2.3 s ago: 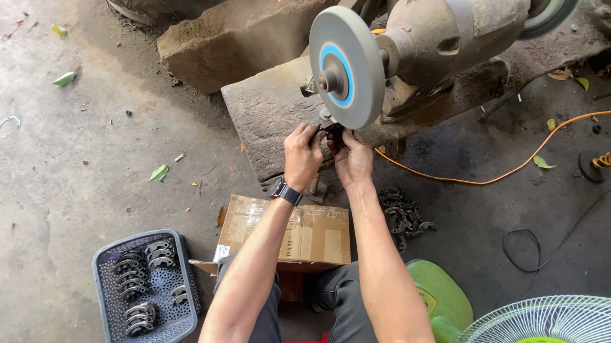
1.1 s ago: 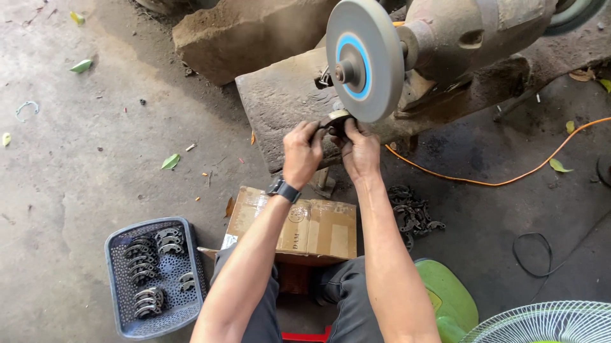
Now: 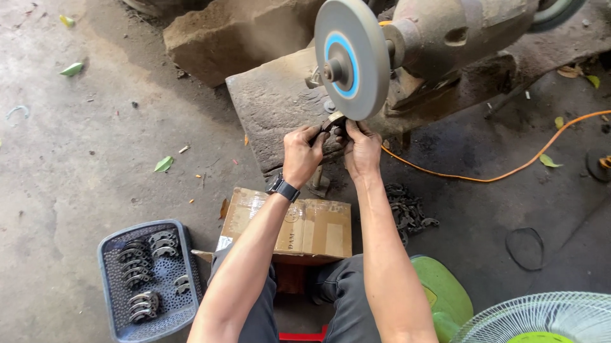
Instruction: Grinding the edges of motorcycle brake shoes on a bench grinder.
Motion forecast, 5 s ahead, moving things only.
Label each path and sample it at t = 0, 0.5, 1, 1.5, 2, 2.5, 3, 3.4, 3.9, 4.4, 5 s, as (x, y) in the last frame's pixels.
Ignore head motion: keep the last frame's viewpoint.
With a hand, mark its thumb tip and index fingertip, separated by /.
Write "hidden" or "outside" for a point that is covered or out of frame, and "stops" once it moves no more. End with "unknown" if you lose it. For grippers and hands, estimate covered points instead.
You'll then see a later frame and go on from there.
curved metal brake shoe: (332, 120) (324, 120) (324, 117) (322, 115) (331, 120) (330, 117) (326, 118) stops
left hand: (324, 134)/(322, 126) (315, 136)/(313, 129) (316, 133)/(313, 127) (311, 131)/(308, 123) (318, 135)/(316, 126) (316, 132)/(314, 122) (314, 135)/(312, 124) (311, 132)/(310, 122) (300, 131)/(300, 121) (310, 132)/(309, 125) (306, 133)/(305, 122)
right hand: (349, 118)/(344, 113) (339, 120)/(334, 114) (338, 117)/(334, 109) (334, 115)/(330, 111) (345, 121)/(340, 115) (343, 119)/(337, 115) (338, 121)/(335, 114) (336, 118)/(334, 113) (330, 119)/(325, 116) (335, 116)/(332, 111) (333, 119)/(329, 115)

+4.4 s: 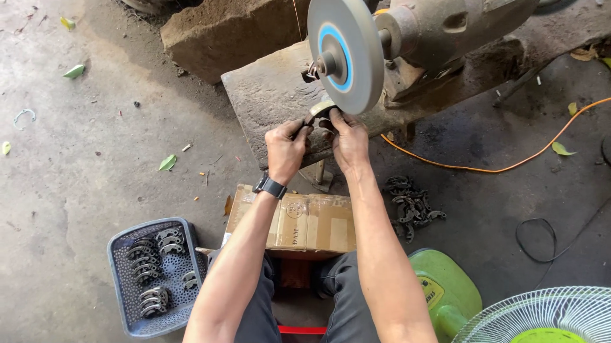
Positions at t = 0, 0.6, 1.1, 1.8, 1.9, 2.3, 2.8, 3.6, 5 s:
curved metal brake shoe: (321, 109) (322, 110) (321, 110) (350, 115) (350, 115) (351, 116) (344, 114) (360, 118) (356, 123)
left hand: (309, 127)/(308, 120) (305, 128)/(303, 117) (307, 127)/(304, 117) (339, 121)/(339, 116) (338, 121)/(337, 115) (341, 119)/(341, 112) (334, 122)/(333, 113) (349, 123)/(349, 114) (344, 126)/(343, 119)
right hand: (333, 111)/(330, 105) (332, 113)/(327, 110) (333, 113)/(329, 108) (369, 116)/(361, 114) (369, 113)/(362, 111) (373, 111)/(364, 109) (366, 113)/(358, 110) (380, 109)/(373, 108) (374, 115)/(368, 111)

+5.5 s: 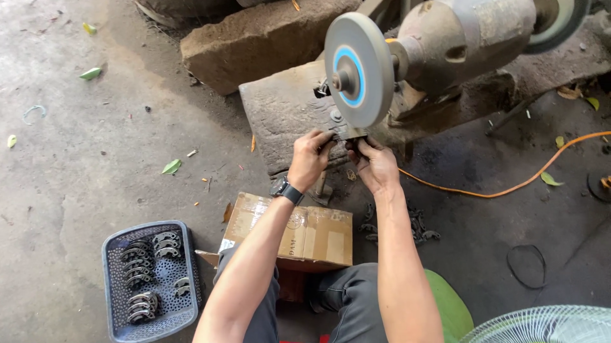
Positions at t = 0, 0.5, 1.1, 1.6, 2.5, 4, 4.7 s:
curved metal brake shoe: (349, 134) (352, 129) (337, 126) (333, 124) (339, 129) (335, 132) (326, 131)
left hand: (333, 141)/(335, 130) (337, 137)/(338, 127) (321, 136)/(321, 126) (317, 135)/(317, 125) (331, 140)/(332, 137) (313, 145)/(321, 129) (311, 147)/(313, 137)
right hand: (362, 138)/(357, 133) (365, 132)/(360, 129) (350, 131)/(345, 127) (346, 128)/(341, 123) (357, 129)/(352, 128) (352, 135)/(347, 129) (341, 134)/(337, 132)

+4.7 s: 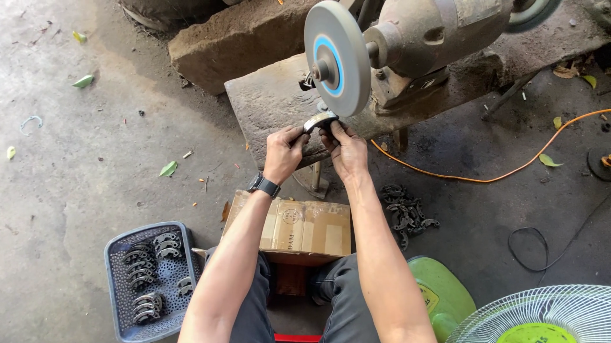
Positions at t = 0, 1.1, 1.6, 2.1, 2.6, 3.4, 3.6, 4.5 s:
curved metal brake shoe: (320, 120) (172, 220) (149, 291) (171, 267) (142, 270) (148, 275) stops
left hand: (305, 136)/(307, 126) (194, 240)/(195, 224) (162, 294)/(153, 294) (180, 269)/(175, 269) (143, 283)/(146, 278) (141, 214)/(137, 210) (188, 171)/(187, 162) (377, 178)/(379, 169)
right hand: (335, 123)/(331, 120) (183, 199)/(183, 201) (126, 237)/(130, 231) (117, 240)/(118, 231) (125, 239)/(124, 230) (142, 209)/(142, 203) (201, 169)/(206, 165) (366, 183)/(375, 186)

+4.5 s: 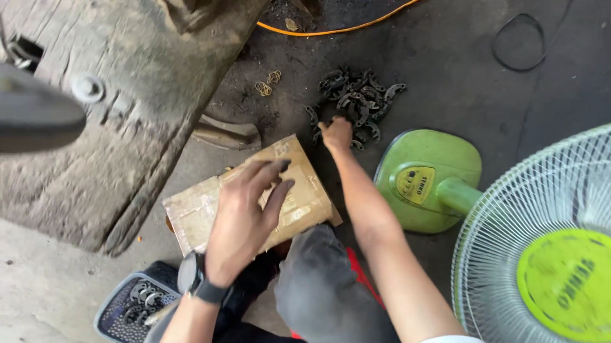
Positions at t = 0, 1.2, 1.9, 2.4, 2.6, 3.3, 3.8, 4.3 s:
curved metal brake shoe: (334, 120) (163, 167) (141, 129) (132, 130) (134, 128) (133, 130) (127, 148) (127, 138)
left hand: (290, 185)/(286, 163) (149, 203)/(125, 183) (129, 153)/(120, 140) (119, 155)/(104, 139) (122, 151)/(108, 136) (125, 149)/(108, 134) (126, 174)/(110, 160) (128, 166)/(118, 153)
right hand: (319, 123)/(333, 119) (186, 163)/(177, 138) (179, 118)/(176, 105) (173, 116)/(169, 102) (174, 113)/(171, 97) (174, 112)/(170, 100) (152, 133)/(147, 124) (148, 124)/(142, 111)

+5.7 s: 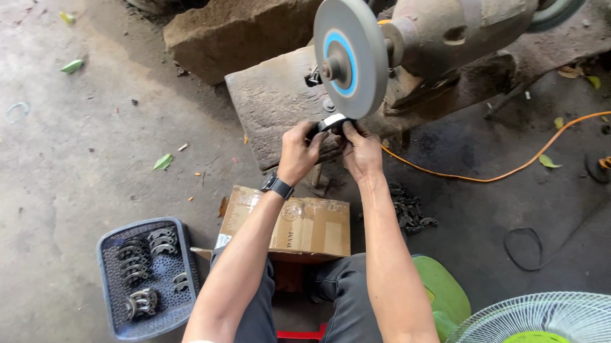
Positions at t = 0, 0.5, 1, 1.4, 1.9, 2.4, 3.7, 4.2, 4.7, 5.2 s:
left hand: (323, 133)/(320, 124) (323, 130)/(322, 124) (330, 128)/(327, 120) (320, 125)/(320, 114) (330, 127)/(328, 116) (334, 123)/(332, 113) (328, 135)/(328, 126) (323, 133)/(323, 121) (312, 128)/(309, 116) (328, 131)/(327, 120)
right hand: (347, 122)/(344, 116) (346, 119)/(344, 112) (353, 119)/(351, 113) (350, 119)/(347, 111) (356, 120)/(350, 117) (361, 118)/(355, 113) (349, 118)/(346, 110) (346, 118)/(343, 113) (336, 117)/(333, 111) (352, 119)/(350, 115)

